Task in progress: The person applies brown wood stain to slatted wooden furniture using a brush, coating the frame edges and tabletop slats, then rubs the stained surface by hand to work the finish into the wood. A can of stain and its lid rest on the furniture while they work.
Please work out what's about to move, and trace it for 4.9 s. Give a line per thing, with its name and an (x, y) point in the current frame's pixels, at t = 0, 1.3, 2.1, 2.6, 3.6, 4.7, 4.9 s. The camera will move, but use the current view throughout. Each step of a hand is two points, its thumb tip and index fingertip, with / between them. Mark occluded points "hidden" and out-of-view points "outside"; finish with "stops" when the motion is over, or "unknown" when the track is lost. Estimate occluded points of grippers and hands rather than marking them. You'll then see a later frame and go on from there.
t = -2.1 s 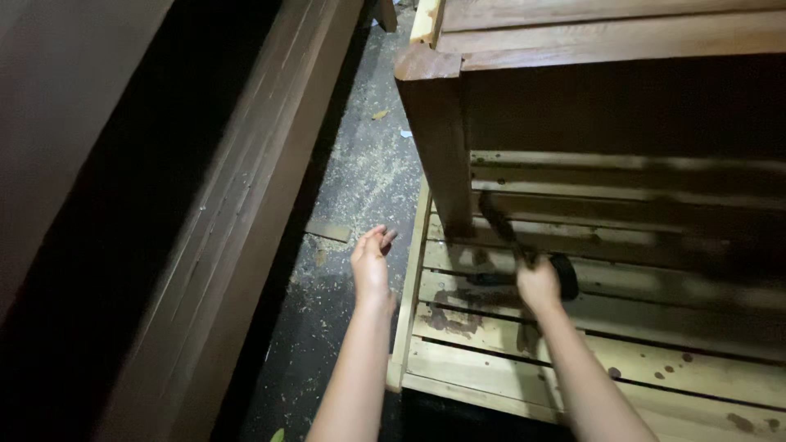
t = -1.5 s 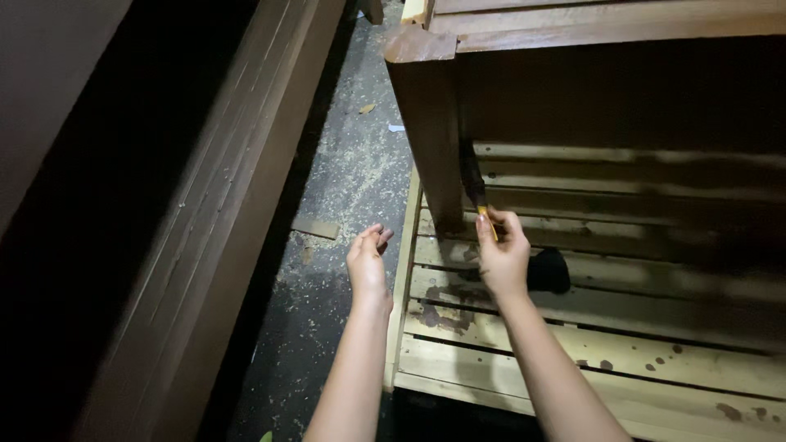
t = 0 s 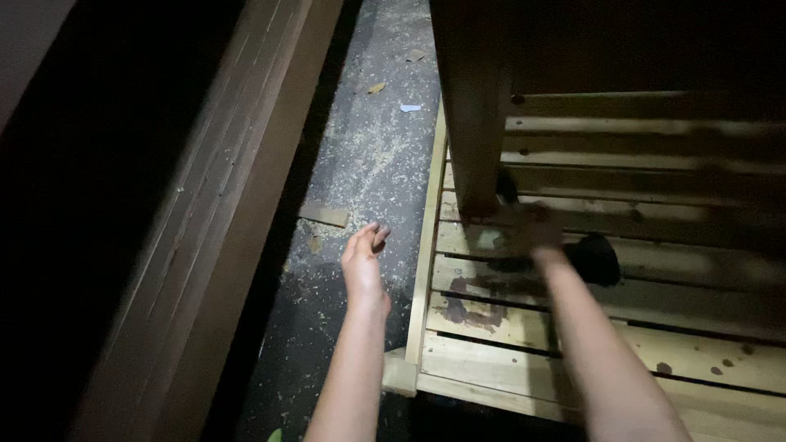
paintbrush with yellow and black handle: (511, 196) (510, 212) (503, 256) (544, 236) (536, 265) (557, 150) (547, 210)
left hand: (366, 236)/(376, 227) (376, 232)/(385, 222) (374, 233)/(384, 224) (384, 224)/(395, 218) (388, 225)/(400, 218) (392, 176)/(407, 168) (384, 189)/(399, 183)
right hand: (525, 206)/(527, 201) (503, 228)/(511, 218) (506, 261)/(501, 267) (545, 241)/(543, 255) (540, 276)/(538, 281) (543, 185)/(561, 180) (536, 229)/(555, 232)

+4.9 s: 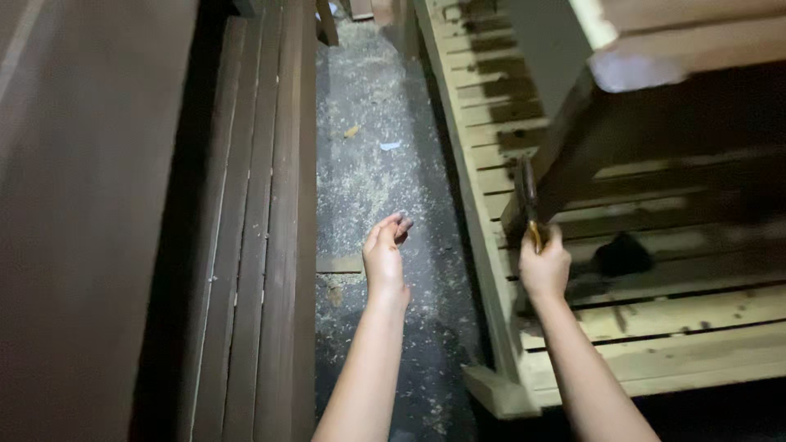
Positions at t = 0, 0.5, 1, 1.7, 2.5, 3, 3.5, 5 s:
paintbrush with yellow and black handle: (532, 214) (533, 242) (536, 234) (562, 190) (569, 182) (556, 206) (574, 182) (517, 260)
left hand: (389, 224)/(399, 215) (389, 239)/(397, 232) (398, 231)/(407, 223) (426, 185)/(436, 173) (413, 187)/(424, 177) (416, 188)/(427, 178) (421, 189)/(433, 179) (394, 226)/(405, 218)
right hand: (528, 231)/(542, 231) (531, 262)/(541, 264) (534, 249)/(545, 253) (562, 222)/(570, 220) (565, 207)/(572, 207) (556, 231)/(561, 233) (568, 224)/(574, 221) (516, 270)/(535, 270)

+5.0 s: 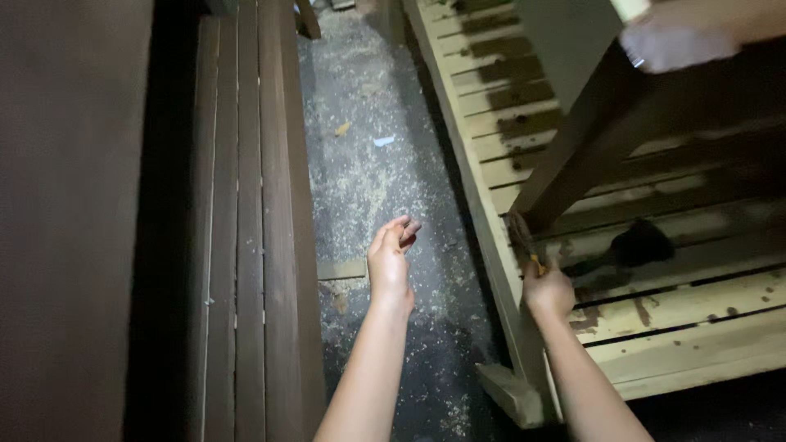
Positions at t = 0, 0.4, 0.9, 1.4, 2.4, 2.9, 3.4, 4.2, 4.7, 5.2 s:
paintbrush with yellow and black handle: (528, 249) (570, 178) (651, 79) (652, 87) (618, 94) outside outside (601, 79) (571, 49) outside
left hand: (396, 225)/(407, 215) (407, 189)/(418, 176) (424, 144)/(439, 133) (414, 121)/(430, 109) (409, 67)/(422, 59) (390, 30)/(403, 25) (395, 31)/(408, 26) (410, 41)/(424, 33) (394, 37)/(409, 30) (372, 18)/(386, 12)
right hand: (528, 260)/(548, 258) (578, 211)/(587, 210) (652, 109)/(667, 104) (665, 114)/(681, 95) (639, 126)/(644, 106) outside outside (632, 92)/(640, 75) (582, 71)/(583, 63) outside

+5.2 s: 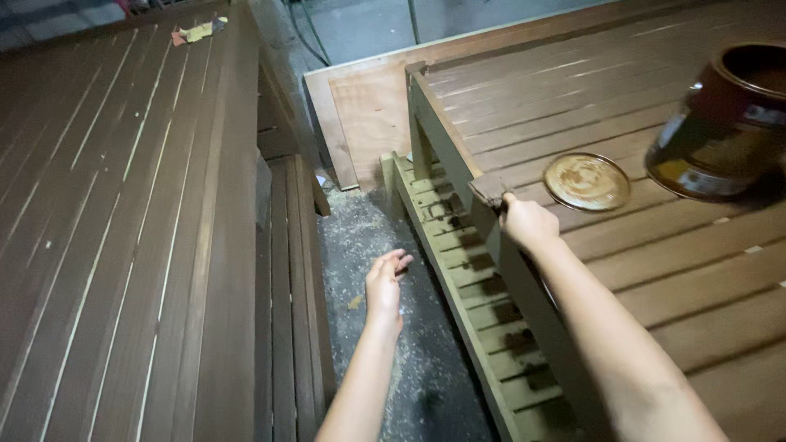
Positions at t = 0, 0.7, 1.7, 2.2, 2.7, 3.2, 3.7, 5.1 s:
paintbrush with yellow and black handle: (496, 200) (537, 273) (569, 350) (627, 339) (616, 325) (498, 184) (507, 212) outside
left hand: (392, 260)/(402, 251) (417, 270)/(426, 260) (387, 330)/(395, 315) (379, 317)/(389, 302) (395, 288)/(403, 279) (369, 266)/(375, 257) (368, 270)/(374, 262) (435, 253)/(446, 247)
right hand: (504, 213)/(507, 206) (553, 296)/(549, 275) (593, 381)/(600, 366) (651, 363)/(659, 358) (651, 326)/(651, 325) (503, 197)/(507, 182) (525, 231)/(519, 213) outside

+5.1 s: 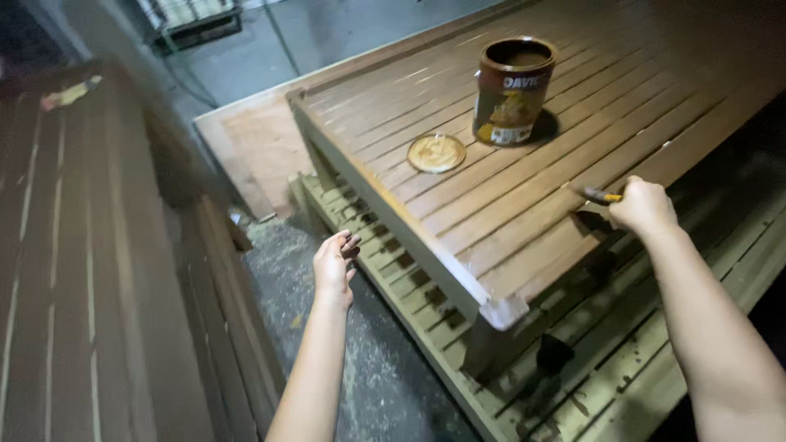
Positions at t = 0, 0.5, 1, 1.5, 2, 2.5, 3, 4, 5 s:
paintbrush with yellow and black handle: (596, 195) (596, 227) (588, 330) (632, 356) (696, 266) (623, 375) outside (708, 264) (575, 435)
left hand: (340, 238)/(349, 231) (406, 191)/(414, 188) (492, 176)/(504, 178) (533, 193)/(546, 198) (509, 190)/(521, 193) (537, 201)/(549, 208) (566, 220)/(579, 229) (523, 193)/(535, 199) (535, 224)/(548, 233)
right hand: (610, 211)/(623, 193) (606, 250)/(601, 242) (603, 364)/(604, 352) (659, 355)/(673, 358) (719, 276)/(723, 268) (620, 408)/(630, 398) outside (724, 284)/(728, 275) outside/(594, 429)

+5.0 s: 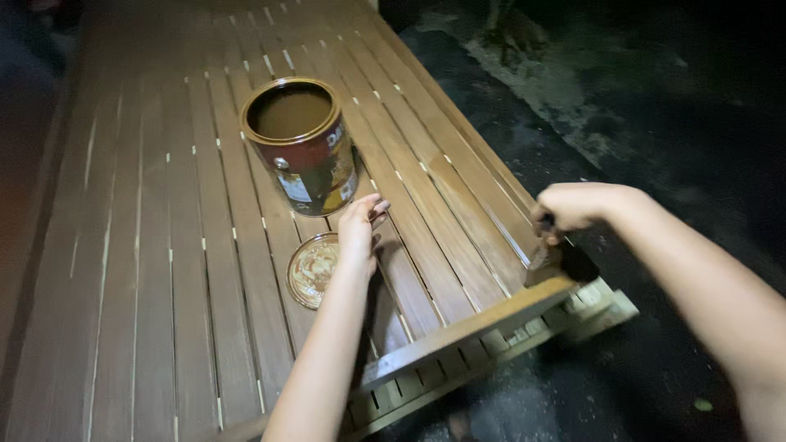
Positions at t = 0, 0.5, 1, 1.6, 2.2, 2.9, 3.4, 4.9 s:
paintbrush with yellow and black handle: (545, 248) (453, 172) (427, 151) (528, 273) (467, 209) (414, 148) (408, 103) (504, 277)
left hand: (369, 202)/(378, 199) (333, 198)/(341, 190) (321, 202)/(330, 197) (350, 207)/(360, 202) (346, 198)/(355, 194) (334, 192)/(343, 188) (331, 209)/(340, 204) (324, 213)/(334, 210)
right hand: (554, 243)/(541, 235) (452, 156)/(446, 148) (436, 168)/(438, 157) (546, 286)/(544, 277) (464, 190)/(461, 183) (423, 162)/(426, 148) (418, 110)/(420, 100) (518, 293)/(520, 284)

